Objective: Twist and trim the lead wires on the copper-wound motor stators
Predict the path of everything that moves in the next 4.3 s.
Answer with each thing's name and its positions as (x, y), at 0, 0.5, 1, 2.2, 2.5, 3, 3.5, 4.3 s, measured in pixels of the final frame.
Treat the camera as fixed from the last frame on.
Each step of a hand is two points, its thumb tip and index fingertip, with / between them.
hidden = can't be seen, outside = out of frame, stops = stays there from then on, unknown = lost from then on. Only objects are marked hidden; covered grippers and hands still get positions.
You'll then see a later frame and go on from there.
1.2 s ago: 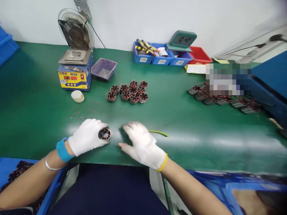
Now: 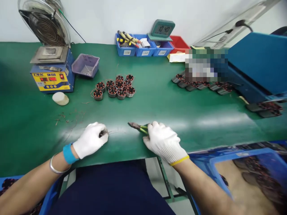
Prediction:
green-handled cutting pliers: (143, 129) (124, 147) (122, 139) (123, 135) (153, 131) (179, 117) stops
copper-wound motor stator: (122, 94) (122, 94) (122, 94) hidden hidden (111, 99) (75, 130) (106, 142)
left hand: (106, 134)/(104, 138) (106, 131)/(105, 136) (106, 129)/(105, 133) (117, 107)/(119, 96) (124, 96)/(124, 91) (116, 102)/(110, 103) (84, 133)/(78, 134) (108, 143)/(106, 121)
right hand: (147, 134)/(151, 129) (126, 159)/(119, 150) (121, 148)/(118, 142) (126, 150)/(124, 135) (156, 142)/(153, 130) (138, 95)/(146, 83) (89, 133)/(89, 114) (109, 134)/(105, 137)

